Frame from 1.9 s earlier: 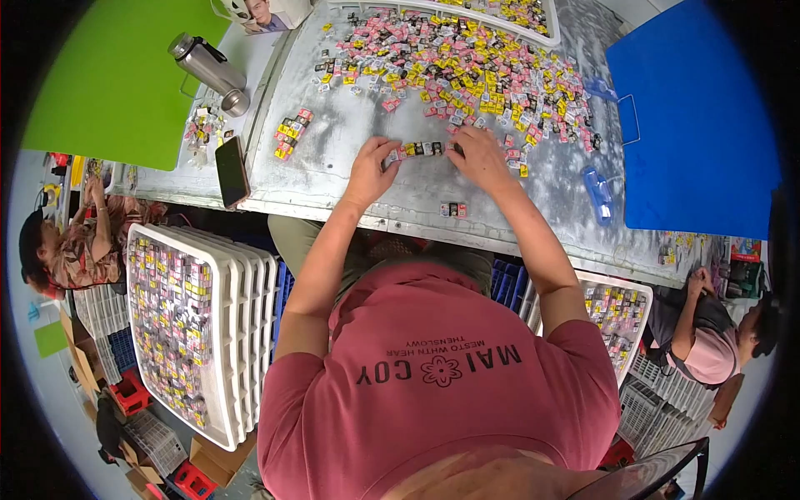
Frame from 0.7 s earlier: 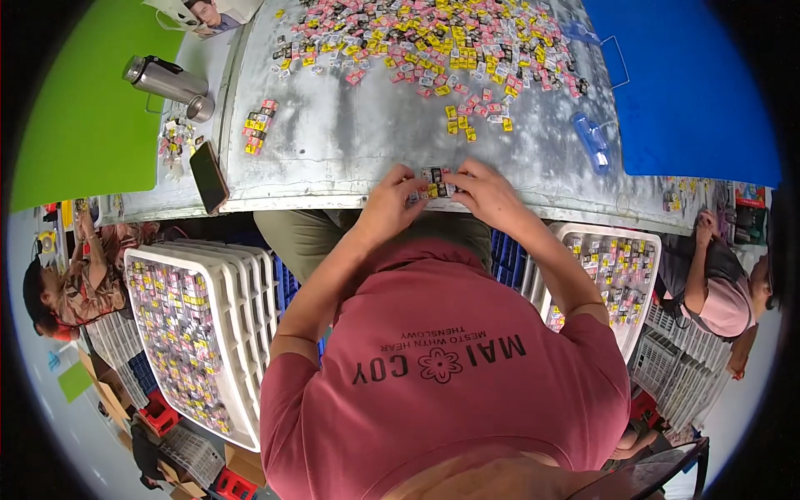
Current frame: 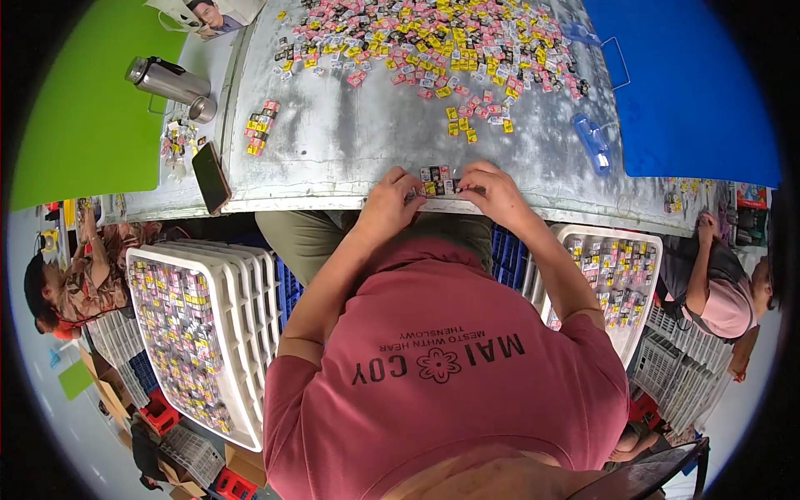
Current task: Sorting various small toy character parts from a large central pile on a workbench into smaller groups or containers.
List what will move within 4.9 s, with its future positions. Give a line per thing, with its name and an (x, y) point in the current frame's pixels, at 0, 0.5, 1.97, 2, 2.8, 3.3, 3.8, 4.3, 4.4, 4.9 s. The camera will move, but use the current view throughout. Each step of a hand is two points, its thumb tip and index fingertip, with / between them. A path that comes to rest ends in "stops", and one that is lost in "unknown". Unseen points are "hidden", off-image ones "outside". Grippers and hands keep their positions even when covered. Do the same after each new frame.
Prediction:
long row of toy tiles: (436, 187) (439, 186) (454, 185) (455, 185) (446, 190) (365, 141) (264, 120) (258, 128) stops
left hand: (419, 198)/(417, 189) (417, 197)/(413, 190) (436, 225)/(452, 183) unknown
right hand: (462, 196)/(461, 185) (465, 193)/(465, 186) (467, 196)/(466, 188) (467, 196)/(466, 188) (587, 149)/(591, 149) (594, 155)/(597, 152) (596, 154)/(598, 152) (580, 147)/(587, 153) (586, 145)/(592, 153) (604, 143)/(607, 146)

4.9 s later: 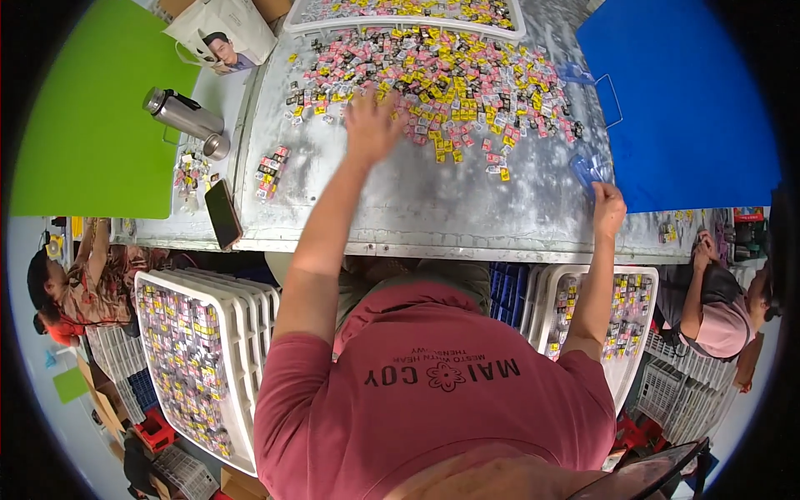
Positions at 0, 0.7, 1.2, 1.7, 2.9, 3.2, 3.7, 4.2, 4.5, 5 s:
short row of toy tiles: hidden hidden hidden hidden hidden hidden (397, 171) (430, 212) stops
left hand: (408, 121)/(396, 94) (406, 156)/(402, 131) (376, 179)/(378, 159) (382, 179)/(383, 160) (383, 175)/(374, 162) (383, 172)/(373, 161) (395, 185)/(388, 170) (425, 218)/(426, 201) (425, 217)/(423, 199) (374, 167)/(379, 152)
right hand: (598, 184)/(600, 186) (438, 237)/(443, 230) (422, 163)/(415, 152) (419, 168)/(414, 153) (406, 132)/(396, 126) (394, 150)/(384, 138) (404, 158)/(402, 149) (440, 219)/(438, 206) (440, 218)/(442, 208) (407, 179)/(403, 165)

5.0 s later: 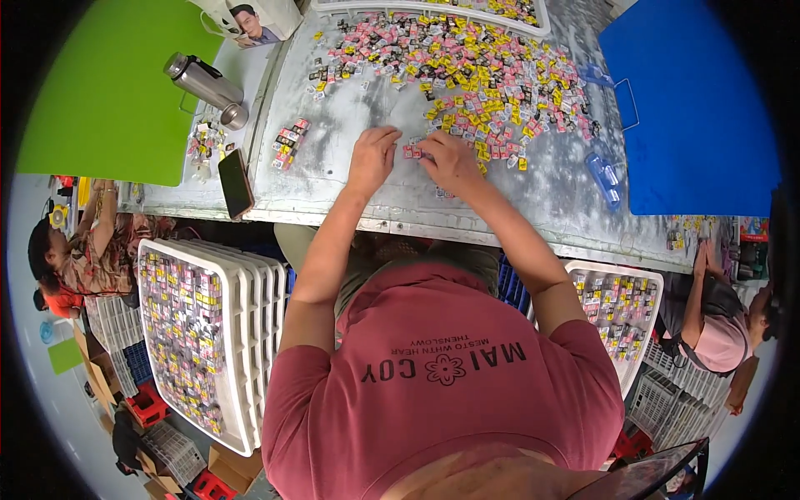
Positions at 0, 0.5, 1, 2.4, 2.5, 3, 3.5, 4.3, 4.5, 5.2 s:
left hand: (391, 147)/(398, 132) (401, 163)/(408, 146) (392, 163)/(392, 149) (372, 182)/(367, 170) (372, 180)/(366, 169) (373, 177)/(364, 156) (383, 172)/(377, 153) (393, 172)/(385, 157) (391, 171)/(382, 156) (378, 173)/(378, 153)
right hand: (424, 160)/(421, 146) (420, 148)/(417, 140) (412, 88)/(416, 65) (391, 158)/(385, 152) (390, 158)/(384, 153) (387, 167)/(374, 151) (399, 159)/(392, 148) (402, 155)/(401, 151) (403, 159)/(400, 156) (408, 146)/(405, 142)

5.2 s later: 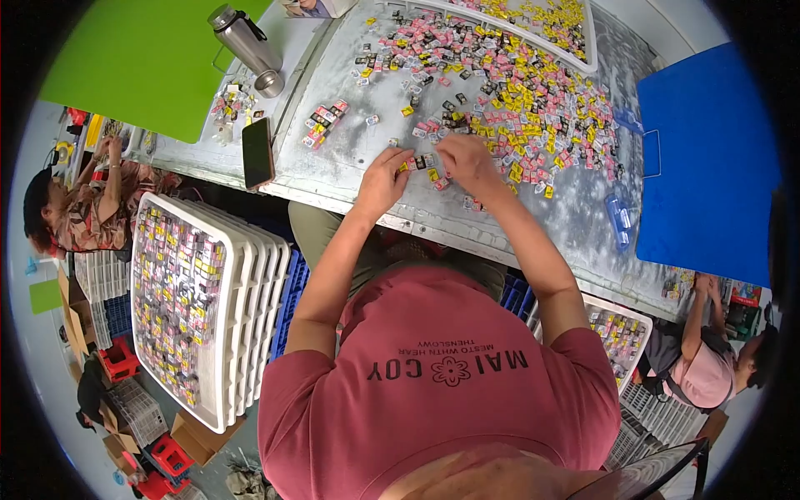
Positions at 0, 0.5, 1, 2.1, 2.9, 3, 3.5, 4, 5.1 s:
right hand: (443, 151)/(441, 146) (443, 164)/(442, 154) (454, 152)/(452, 143) (461, 167)/(463, 161) (458, 162)/(462, 158) (462, 159)/(465, 155) (452, 161)/(449, 144) (443, 165)/(441, 142) (451, 161)/(448, 143)

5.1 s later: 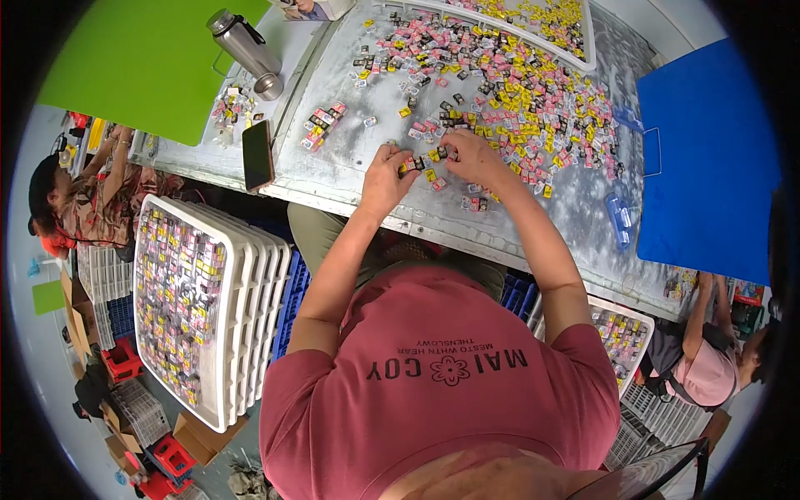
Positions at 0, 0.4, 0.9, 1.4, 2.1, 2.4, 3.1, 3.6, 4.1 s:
row of pink, yellow and black tiles: (412, 165) (414, 165) (418, 163) (444, 173) (473, 213) stops
left hand: (415, 173)/(410, 153) (415, 173)/(412, 154) (415, 172)/(414, 156) (434, 182)/(433, 165) (454, 219)/(454, 205) (453, 218)/(454, 203) (457, 240)/(473, 215) (456, 254)/(470, 216) (459, 248)/(470, 206)
right hand: (448, 162)/(445, 144) (449, 165)/(445, 150) (438, 171)/(434, 152) (461, 180)/(459, 164) (485, 226)/(484, 206) (491, 223)/(491, 207) (492, 230)/(493, 217) (475, 237)/(481, 199) (491, 236)/(502, 200)

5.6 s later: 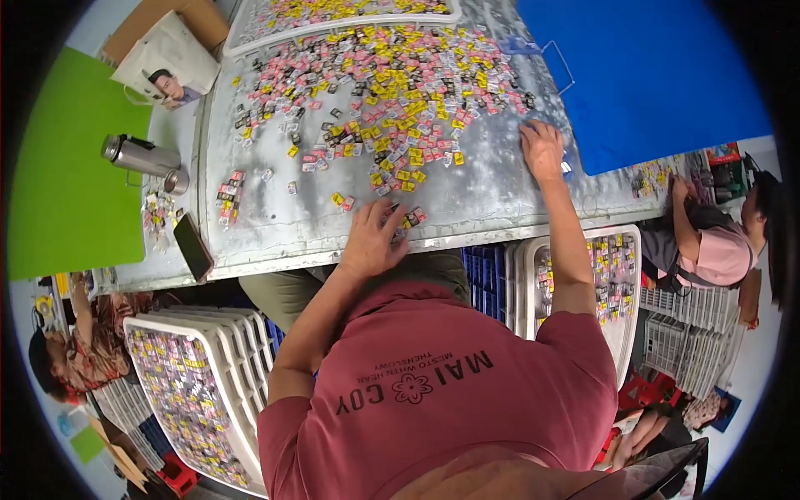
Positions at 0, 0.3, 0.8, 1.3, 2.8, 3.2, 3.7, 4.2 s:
row of pink, yellow and black tiles: (408, 219) (409, 217) (405, 219) (405, 217) (228, 194) stops
left hand: (399, 239)/(403, 205) (401, 240)/(406, 205) (399, 242)/(399, 207) (401, 240)/(400, 209) (240, 193)/(216, 183) (310, 203)/(282, 171) (373, 172)/(352, 138) (346, 188)/(341, 167)
right hand: (523, 136)/(523, 125) (520, 135)/(523, 135) (451, 214)/(452, 190) (381, 168)/(360, 147) (465, 85)/(482, 73) (463, 85)/(480, 73) (406, 97)/(418, 78) (376, 142)/(370, 137)

